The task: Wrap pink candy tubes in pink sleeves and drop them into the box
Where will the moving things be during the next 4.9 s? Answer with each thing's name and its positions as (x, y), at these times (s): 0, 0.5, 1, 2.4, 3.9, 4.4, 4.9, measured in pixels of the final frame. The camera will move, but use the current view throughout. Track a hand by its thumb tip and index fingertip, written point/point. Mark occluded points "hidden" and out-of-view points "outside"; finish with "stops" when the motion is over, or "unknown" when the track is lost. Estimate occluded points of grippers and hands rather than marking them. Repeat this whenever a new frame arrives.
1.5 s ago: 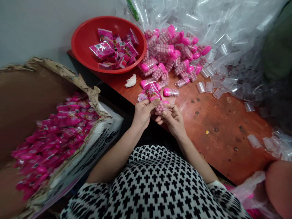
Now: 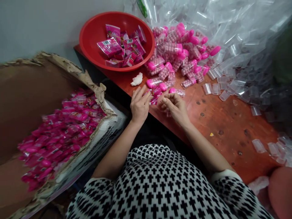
pink-capped candy tube: (167, 109) (170, 109) (167, 109) (170, 106) (137, 88) hidden hidden
pink printed sleeve: (156, 93) (156, 93) (151, 93) (164, 88) (137, 87) hidden hidden
left hand: (152, 96)/(153, 92) (160, 96)/(160, 99) (150, 92)/(149, 97) (171, 95)/(165, 101) (140, 96)/(146, 99) (154, 97)/(154, 92) (157, 99)/(155, 91)
right hand: (162, 98)/(165, 98) (160, 91)/(164, 84) (165, 112)/(169, 111) (167, 110)/(171, 109) (166, 106)/(169, 103) (165, 103)/(167, 105) (162, 92)/(166, 88)

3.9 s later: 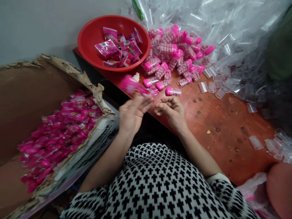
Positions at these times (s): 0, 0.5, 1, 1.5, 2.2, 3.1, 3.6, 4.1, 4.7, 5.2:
pink-capped candy tube: (173, 92) (173, 92) (173, 92) (173, 92) (168, 98) (163, 105) (162, 103) (165, 103) (162, 106) (162, 109)
pink printed sleeve: (153, 91) (153, 91) (156, 89) (153, 106) (149, 91) (152, 92) (155, 88) (159, 87) (157, 88) (157, 92)
left hand: (135, 94)/(141, 97) (150, 96)/(150, 91) (153, 97)/(151, 89) (156, 104)/(154, 107) (145, 89)/(145, 92) (151, 89)/(153, 95) (161, 92)/(158, 95) (166, 94)/(161, 101) (164, 93)/(161, 99) (167, 98)/(163, 104)
right hand: (160, 103)/(164, 101) (160, 101)/(163, 103) (158, 91)/(162, 87) (162, 99)/(163, 100) (168, 101)/(167, 103) (162, 107)/(162, 109) (160, 107)/(160, 107) (163, 106)/(163, 105) (154, 118)/(164, 93) (154, 119)/(161, 99)

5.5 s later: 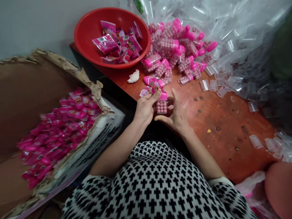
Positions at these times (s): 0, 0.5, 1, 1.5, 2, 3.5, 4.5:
pink-capped candy tube: (162, 104) (163, 104) (163, 104) (163, 103) (163, 95) hidden hidden
pink printed sleeve: (156, 87) (157, 86) (159, 85) (160, 89) (161, 92) hidden hidden
left hand: (164, 90)/(160, 98) (164, 92)/(160, 100) (164, 94)/(159, 100) (167, 98)/(165, 102) (167, 101)/(165, 103) (153, 93)/(153, 91) (149, 91)/(148, 92)
right hand: (155, 118)/(168, 93) (165, 106)/(165, 105) (165, 104)/(165, 103) (165, 106)/(166, 104) (166, 107)/(168, 104) (156, 90)/(161, 83) (187, 93)/(186, 92)

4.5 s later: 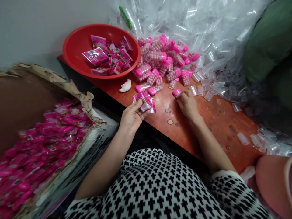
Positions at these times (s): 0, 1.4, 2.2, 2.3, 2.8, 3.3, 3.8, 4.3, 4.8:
pink-capped candy tube: (178, 94) (158, 107) (158, 108) (157, 108) (158, 108) (159, 106) (158, 104) (154, 101) hidden
pink printed sleeve: (146, 101) (143, 99) (149, 95) (149, 94) (151, 93) (153, 93) (156, 98) (153, 100) hidden
left hand: (141, 100)/(141, 101) (145, 97)/(146, 100) (155, 99)/(154, 102) (156, 99)/(155, 103) (159, 102)/(157, 105) (160, 101)/(157, 107) (164, 106)/(159, 111) (160, 106)/(155, 114) (101, 98)/(112, 92)
right hand: (178, 99)/(177, 98) (159, 111)/(159, 113) (157, 113)/(157, 116) (157, 113)/(157, 116) (158, 111)/(158, 116) (157, 112)/(158, 116) (158, 111)/(159, 116) (157, 114)/(157, 114) (160, 110)/(160, 113)

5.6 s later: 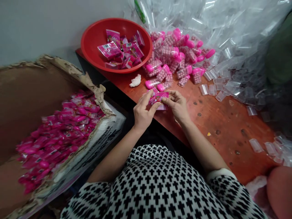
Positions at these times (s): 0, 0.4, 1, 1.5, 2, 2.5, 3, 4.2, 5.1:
pink-capped candy tube: (164, 86) (163, 87) (174, 90) (163, 107) (164, 106) (164, 107) (164, 108) (88, 90) hidden
pink printed sleeve: (159, 97) (155, 103) (149, 96) (155, 95) (157, 94) (160, 93) (164, 96) (87, 89) hidden
left hand: (160, 103)/(157, 94) (157, 104)/(156, 107) (145, 92)/(146, 95) (157, 93)/(156, 98) (165, 97)/(162, 101) (166, 100)/(162, 105) (169, 101)/(165, 107) (108, 94)/(124, 88) (155, 99)/(153, 92)
right hand: (162, 98)/(165, 93) (164, 91)/(162, 89) (174, 91)/(173, 92) (165, 108)/(163, 107) (165, 108)/(163, 107) (165, 107)/(163, 107) (167, 106)/(164, 108) (169, 104)/(169, 107) (157, 95)/(161, 89)

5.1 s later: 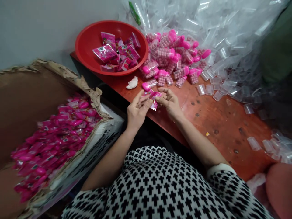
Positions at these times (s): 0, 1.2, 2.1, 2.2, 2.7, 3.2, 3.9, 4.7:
pink-capped candy tube: (162, 78) (162, 90) (154, 107) (154, 107) (155, 106) (154, 103) hidden hidden
pink printed sleeve: (153, 96) (145, 98) (146, 94) (146, 93) (153, 94) (152, 95) hidden hidden
left hand: (153, 101)/(150, 94) (137, 95)/(138, 98) (153, 98)/(152, 102) (154, 98)/(153, 103) (158, 100)/(157, 105) (157, 101)/(157, 104) (135, 99)/(133, 90) (151, 103)/(150, 96)
right hand: (155, 97)/(159, 91) (157, 90)/(162, 90) (151, 110)/(156, 109) (151, 110)/(156, 109) (153, 108)/(158, 108) (156, 111)/(161, 105) (165, 101)/(168, 101) (155, 97)/(160, 91)

